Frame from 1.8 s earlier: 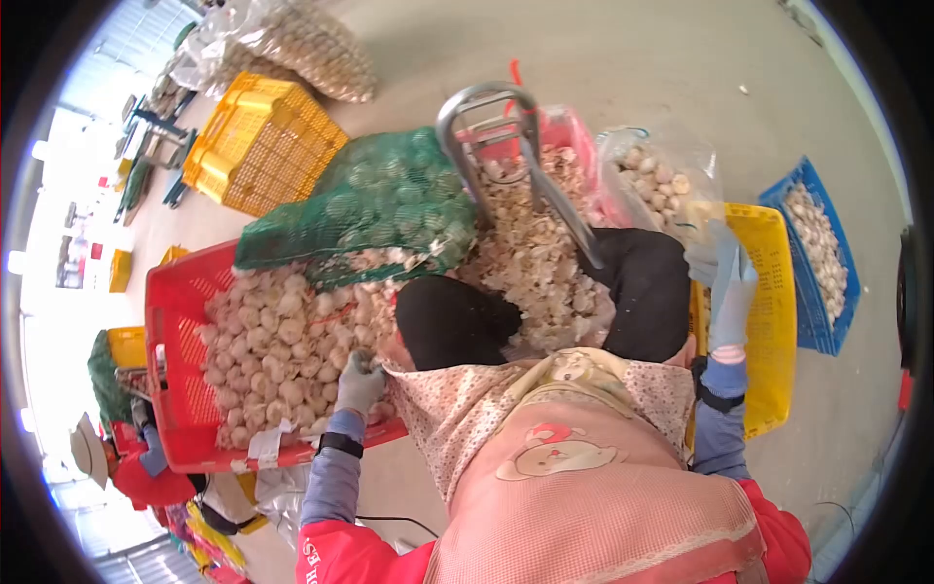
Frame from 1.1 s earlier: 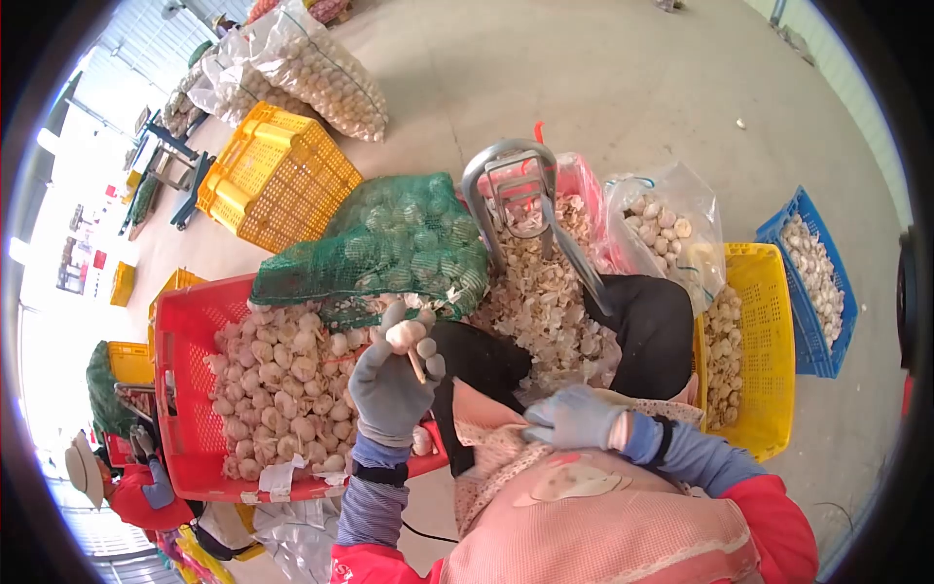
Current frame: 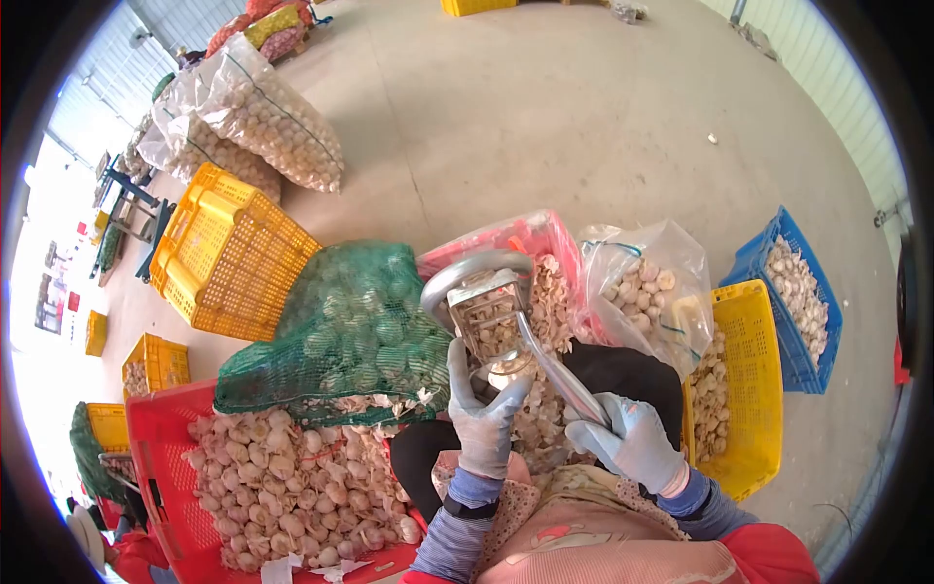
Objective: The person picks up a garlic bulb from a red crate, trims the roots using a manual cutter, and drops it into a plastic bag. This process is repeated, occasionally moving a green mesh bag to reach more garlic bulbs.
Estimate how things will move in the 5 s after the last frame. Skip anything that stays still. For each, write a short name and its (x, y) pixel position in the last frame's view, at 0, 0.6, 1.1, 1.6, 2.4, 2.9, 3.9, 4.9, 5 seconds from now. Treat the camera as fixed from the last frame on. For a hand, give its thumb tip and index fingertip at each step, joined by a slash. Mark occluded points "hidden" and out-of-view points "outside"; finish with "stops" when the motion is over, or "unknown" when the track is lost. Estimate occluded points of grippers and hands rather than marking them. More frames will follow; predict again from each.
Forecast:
garlic bulb: (509, 371) (539, 438) (540, 456) (545, 465) hidden hidden hidden hidden hidden
garlic bulb: hidden hidden hidden hidden hidden (379, 507) (505, 405) (511, 396) (527, 433)
left hand: (525, 382)/(457, 340) (517, 416)/(526, 422) (563, 473)/(541, 439) (548, 472)/(539, 448) (355, 506)/(347, 498) (389, 522)/(378, 486) (519, 427)/(500, 380) (519, 414)/(513, 380) (537, 455)/(533, 408)
right hand: (570, 431)/(581, 413) (534, 447)/(539, 419) (572, 428)/(559, 437) (556, 453)/(549, 451) (692, 332)/(689, 307) (595, 458)/(579, 448) (563, 409)/(561, 402) (554, 395)/(568, 364) (559, 408)/(570, 377)

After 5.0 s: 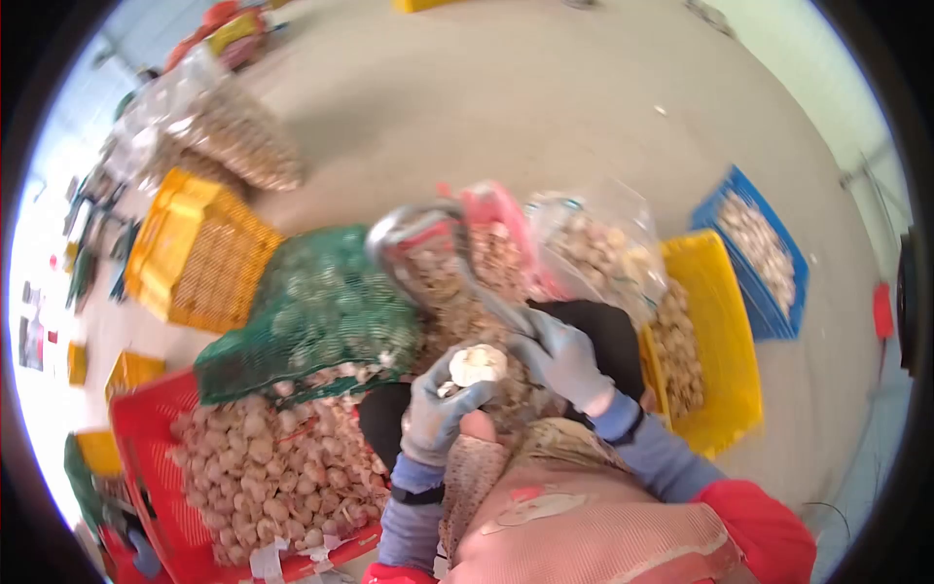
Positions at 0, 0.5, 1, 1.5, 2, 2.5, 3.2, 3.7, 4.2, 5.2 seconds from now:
garlic bulb: hidden hidden hidden (317, 452) (422, 385) hidden hidden hidden hidden hidden
garlic bulb: hidden hidden hidden hidden hidden hidden (397, 415) (467, 393) (455, 324) (502, 365)
left hand: (488, 385)/(482, 344) (374, 391)/(370, 369) (384, 468)/(367, 454) (327, 468)/(313, 444) (409, 401)/(407, 353) (342, 416)/(339, 404) (393, 432)/(382, 401) (475, 412)/(457, 368) (464, 336)/(452, 307) (513, 382)/(496, 352)
right hand: (507, 341)/(515, 313) (497, 349)/(506, 320) (502, 330)/(510, 314) (500, 331)/(510, 308) (503, 334)/(517, 319) (507, 330)/(514, 312) (493, 378)/(504, 321) (487, 423)/(469, 377) (516, 344)/(513, 346) (508, 376)/(505, 344)

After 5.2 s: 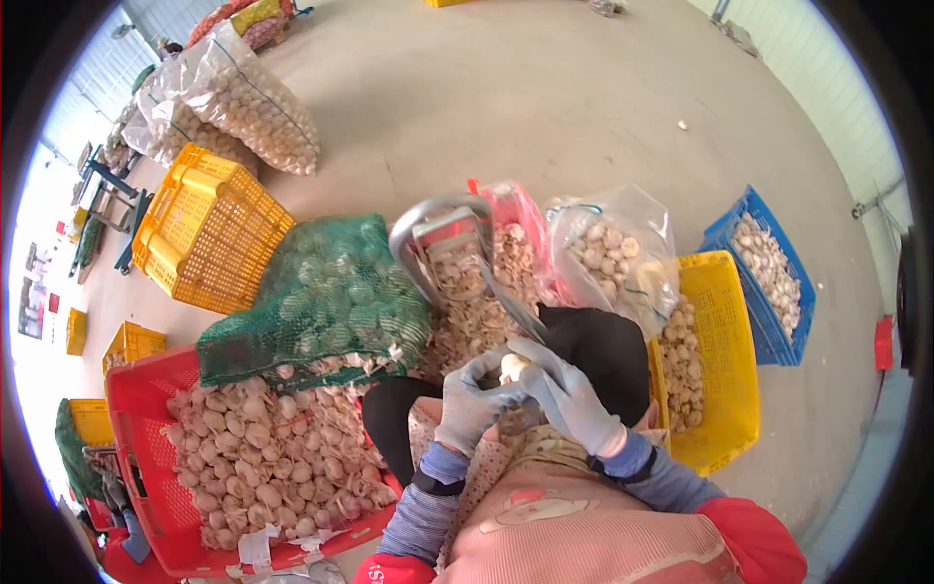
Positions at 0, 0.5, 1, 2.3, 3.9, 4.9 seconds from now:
garlic bulb: (515, 368) (539, 373) (471, 371) (546, 424) hidden hidden
left hand: (525, 386)/(509, 353) (500, 421)/(495, 397) (485, 380)/(462, 341) (564, 450)/(553, 429) (267, 437)/(261, 423) (339, 424)/(326, 381)
right hand: (522, 379)/(521, 347) (556, 347)/(529, 378) (525, 326)/(528, 303) (557, 381)/(534, 418) (637, 262)/(647, 255) (508, 335)/(518, 317)

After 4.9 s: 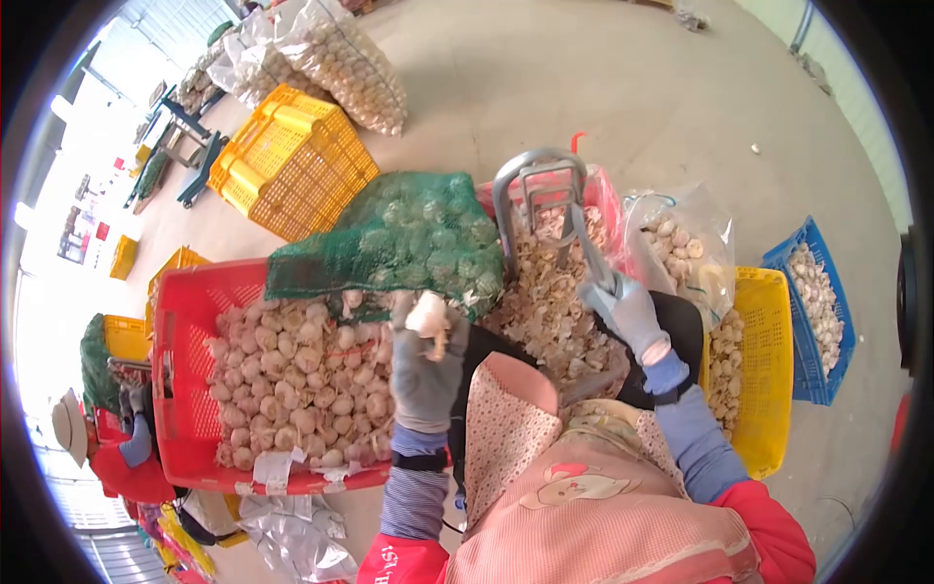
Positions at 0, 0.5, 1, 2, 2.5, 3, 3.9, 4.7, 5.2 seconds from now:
garlic bulb: (428, 315) (552, 267) (555, 265) (608, 330) (549, 331) (548, 271) hidden hidden hidden
left hand: (418, 334)/(412, 294) (561, 281)/(519, 240) (567, 268)/(534, 248) (571, 382)/(567, 360) (557, 340)/(539, 305) (559, 277)/(537, 251) (601, 339)/(597, 322) (562, 343)/(557, 315) (646, 205)/(592, 191)
right hand: (585, 289)/(593, 278) (609, 298)/(604, 300) (609, 303)/(615, 287) (613, 314)/(590, 343) (618, 287)/(615, 276) (595, 277)/(601, 266) (718, 304)/(727, 308) (748, 305)/(752, 299) (722, 241)/(744, 221)

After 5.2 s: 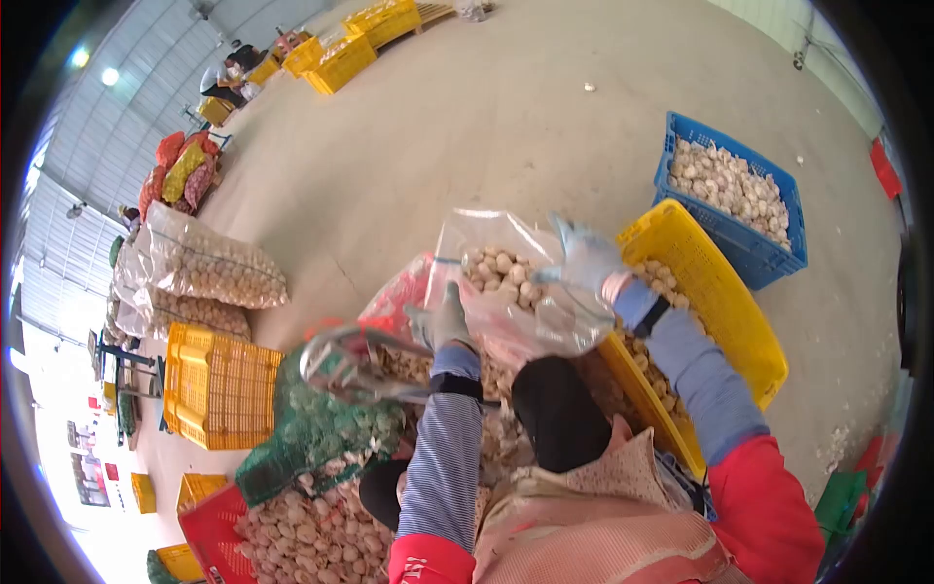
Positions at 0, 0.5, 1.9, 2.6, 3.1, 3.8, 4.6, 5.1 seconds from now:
clear plastic bag of trimmed garlic: (511, 285) (520, 265) (557, 282) (542, 267) stops
left hand: (454, 286)/(407, 304) (471, 260)/(478, 252) (404, 449)/(385, 436) (385, 467)/(369, 454) (280, 536)/(265, 543) (377, 552)/(365, 543) outside (483, 558)/(476, 558)
right hand: (544, 266)/(564, 218) (588, 242)/(583, 240) (493, 258)/(498, 252) (507, 292)/(504, 282) (513, 387)/(514, 368) (535, 381)/(537, 354) (503, 403)/(483, 396) (489, 393)/(473, 385)

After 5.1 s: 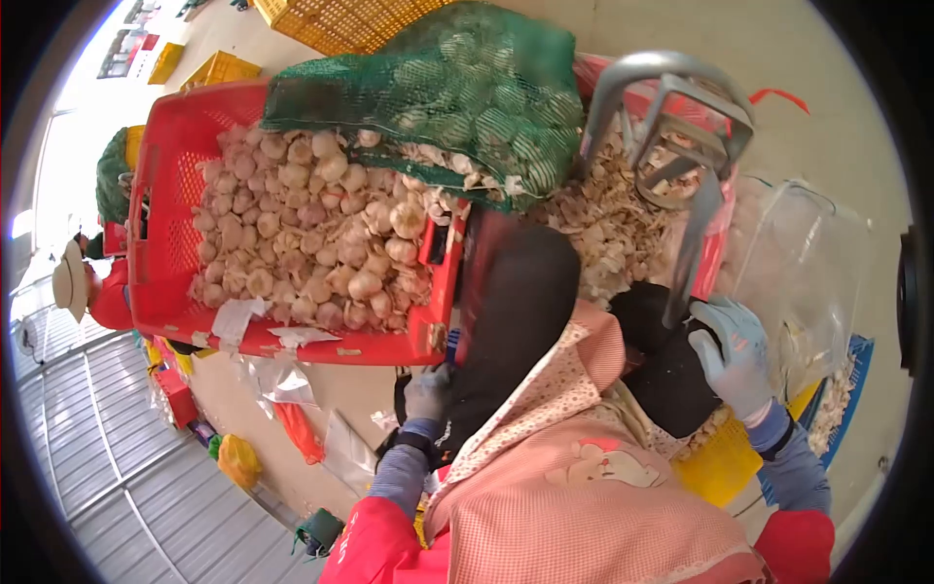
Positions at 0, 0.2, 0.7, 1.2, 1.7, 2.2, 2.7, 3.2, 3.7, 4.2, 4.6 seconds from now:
left hand: (448, 382)/(443, 374) (434, 395)/(432, 374) (416, 395)/(415, 373) (446, 333)/(442, 316) (453, 335)/(449, 320) (419, 378)/(426, 366) (428, 440)/(437, 408) (551, 316)/(558, 296) (556, 294)/(558, 280) (578, 268)/(587, 250) (565, 272)/(569, 256)
right hand: (706, 333)/(709, 309) (745, 358)/(739, 344) (648, 448)/(645, 437) (658, 401)/(658, 397) (653, 399)/(654, 395) (667, 425)/(674, 416) (753, 477)/(766, 458) unknown

